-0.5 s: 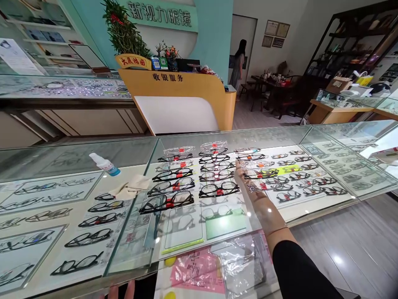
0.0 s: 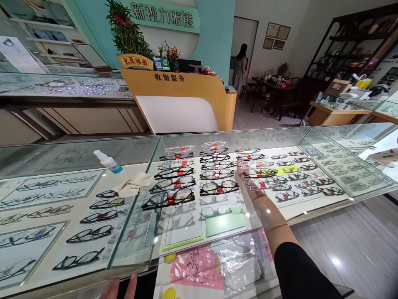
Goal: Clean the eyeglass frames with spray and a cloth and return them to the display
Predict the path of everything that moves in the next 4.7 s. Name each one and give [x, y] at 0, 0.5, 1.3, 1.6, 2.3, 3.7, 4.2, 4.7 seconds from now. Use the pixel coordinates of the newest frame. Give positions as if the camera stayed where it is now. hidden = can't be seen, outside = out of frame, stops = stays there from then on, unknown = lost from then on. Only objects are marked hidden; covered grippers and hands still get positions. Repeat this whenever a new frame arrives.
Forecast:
thin light-framed eyeglasses: [247, 150] [247, 150] [247, 150] [247, 159] [245, 201] hidden hidden [242, 176]

